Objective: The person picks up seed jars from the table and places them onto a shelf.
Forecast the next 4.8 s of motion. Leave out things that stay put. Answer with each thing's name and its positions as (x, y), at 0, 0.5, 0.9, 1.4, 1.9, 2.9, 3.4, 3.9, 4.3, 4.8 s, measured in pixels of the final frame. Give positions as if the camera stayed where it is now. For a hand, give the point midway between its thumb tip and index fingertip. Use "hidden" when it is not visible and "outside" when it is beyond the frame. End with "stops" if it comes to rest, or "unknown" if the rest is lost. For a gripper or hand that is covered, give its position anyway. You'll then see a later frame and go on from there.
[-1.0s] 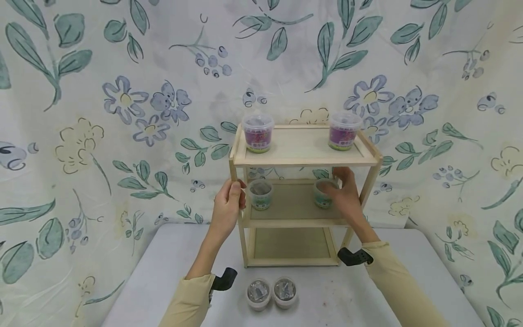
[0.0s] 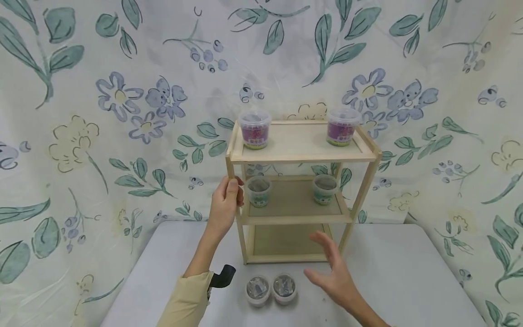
small seed jar with orange label: (284, 289) (284, 289) (284, 289) (284, 287) (285, 287) (284, 264) (276, 234) (267, 229) (260, 231) (261, 232)
right hand: (297, 247) (277, 280) (271, 279) (265, 281) (265, 282) (267, 259) (261, 228) (249, 228) stops

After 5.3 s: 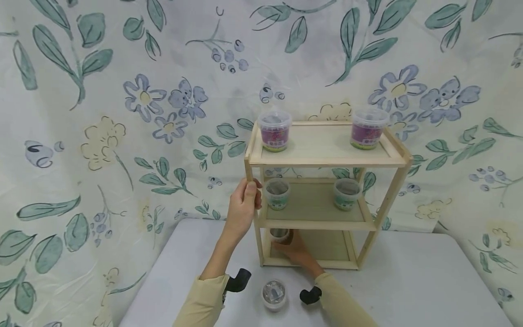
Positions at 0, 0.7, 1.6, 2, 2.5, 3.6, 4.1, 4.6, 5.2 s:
small seed jar with orange label: (274, 294) (274, 294) (274, 294) (274, 294) (274, 294) (274, 292) (276, 291) (300, 274) (333, 235)
right hand: (267, 228) (286, 237) (294, 259) (283, 272) (267, 282) (255, 285) (257, 284) (280, 266) (314, 226)

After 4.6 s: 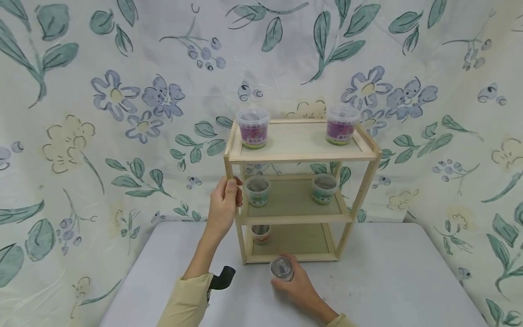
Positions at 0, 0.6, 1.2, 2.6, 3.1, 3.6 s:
small seed jar with orange label: (282, 270) (313, 230) stops
right hand: (263, 263) (295, 222) (299, 220) stops

